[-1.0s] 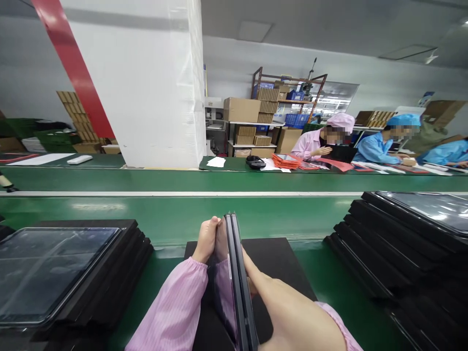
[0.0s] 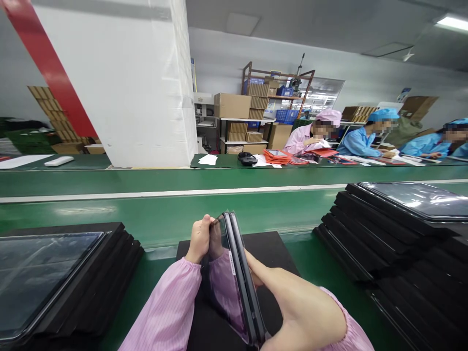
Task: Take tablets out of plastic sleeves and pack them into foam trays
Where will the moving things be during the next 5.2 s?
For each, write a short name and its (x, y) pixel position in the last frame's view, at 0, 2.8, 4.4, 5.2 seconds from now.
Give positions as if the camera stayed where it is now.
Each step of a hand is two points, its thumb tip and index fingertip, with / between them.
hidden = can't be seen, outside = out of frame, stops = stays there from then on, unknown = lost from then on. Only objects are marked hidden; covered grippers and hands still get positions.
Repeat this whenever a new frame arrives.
grey tablet: (231, 279) (232, 293) (205, 282) (189, 280)
grey tablet: (245, 277) (249, 290) (214, 273) (199, 274)
left hand: (209, 214)/(214, 233) (216, 224)/(224, 239) (175, 202)/(189, 213) (166, 201)/(179, 212)
right hand: outside/(228, 244) (235, 317)/(225, 266) (223, 344)/(200, 282) (226, 349)/(205, 309)

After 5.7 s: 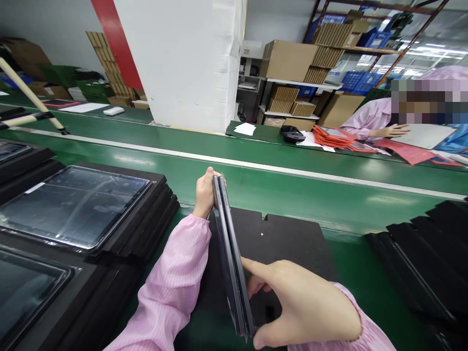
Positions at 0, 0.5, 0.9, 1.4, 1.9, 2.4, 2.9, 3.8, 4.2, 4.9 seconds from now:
grey tablet: (228, 258) (230, 265) (229, 267) (231, 268) (233, 266) (234, 266) (235, 269) stops
grey tablet: (236, 256) (238, 263) (238, 266) (241, 267) (243, 264) (244, 264) (246, 267) stops
left hand: (210, 165)/(221, 182) (212, 165)/(223, 183) (213, 168)/(228, 186) (216, 167)/(230, 186) (217, 166)/(229, 184) (216, 168)/(230, 186) (219, 169)/(232, 187) (227, 169)/(238, 189) stops
right hand: outside/(238, 290) outside/(240, 290) (257, 339)/(231, 268) (260, 320)/(239, 280) (259, 296)/(247, 290) (258, 282)/(268, 294) (254, 274)/(253, 278) (250, 249)/(245, 254) (251, 257)/(247, 251) (253, 251)/(247, 235)

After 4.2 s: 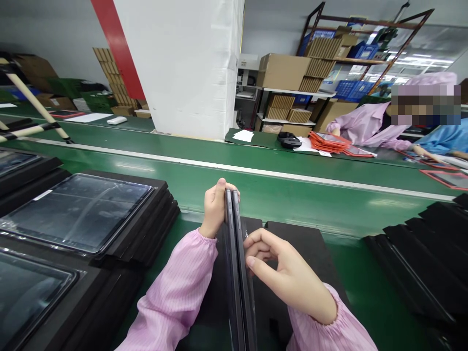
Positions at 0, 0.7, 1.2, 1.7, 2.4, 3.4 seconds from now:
right hand: (249, 258)/(244, 253) (251, 252)/(245, 238) (249, 247)/(242, 230) (248, 246)/(241, 227) (250, 250)/(242, 228) (253, 253)/(244, 226)

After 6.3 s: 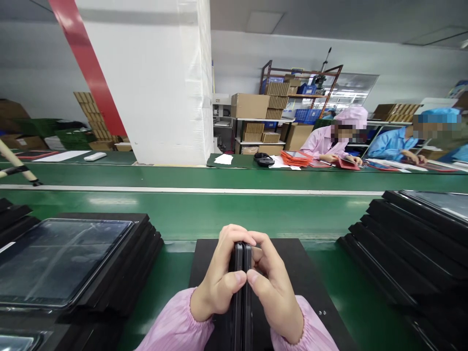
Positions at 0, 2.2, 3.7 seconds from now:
grey tablet: (238, 297) (228, 266) (256, 297)
grey tablet: (248, 297) (238, 275) (289, 315)
left hand: (244, 273)/(252, 248) (242, 293)/(240, 284) (228, 309)/(239, 292)
right hand: (245, 268)/(240, 243) (275, 220)/(263, 240) unknown

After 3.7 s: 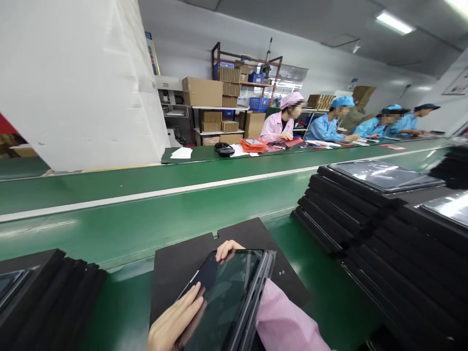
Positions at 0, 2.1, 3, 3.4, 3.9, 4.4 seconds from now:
grey tablet: (223, 297) (206, 273) (215, 293) (216, 296) (217, 296) (211, 294)
grey tablet: (254, 302) hidden (176, 283) (176, 286) (177, 283) hidden
clear plastic sleeve: (223, 297) (188, 290) (215, 297) (216, 299) (217, 296) (211, 294)
left hand: (193, 323)/(204, 301) (192, 295)/(196, 287) (194, 300)/(197, 294) (196, 301)/(197, 296) (196, 298)/(198, 294) (179, 290)/(184, 293)

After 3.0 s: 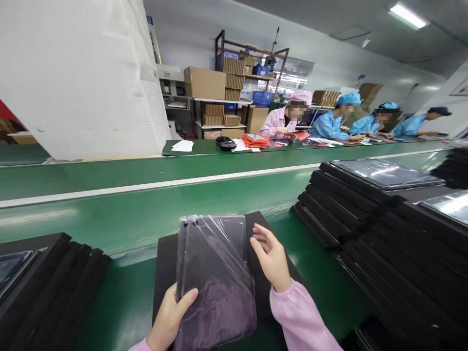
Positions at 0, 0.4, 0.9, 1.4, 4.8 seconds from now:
grey tablet: (216, 280) (218, 282) (218, 282) (213, 280) (199, 269)
grey tablet: (181, 268) (181, 271) (182, 268) hidden (259, 249)
clear plastic sleeve: (216, 283) (218, 285) (218, 282) (213, 280) (157, 296)
left hand: (197, 284)/(199, 280) (199, 285)/(200, 281) (199, 283)/(200, 280) (183, 275)/(187, 279) (168, 308)/(172, 291)
right hand: (252, 240)/(253, 228) (216, 226)/(216, 227) (250, 204)/(250, 201) (240, 292)/(238, 291) outside

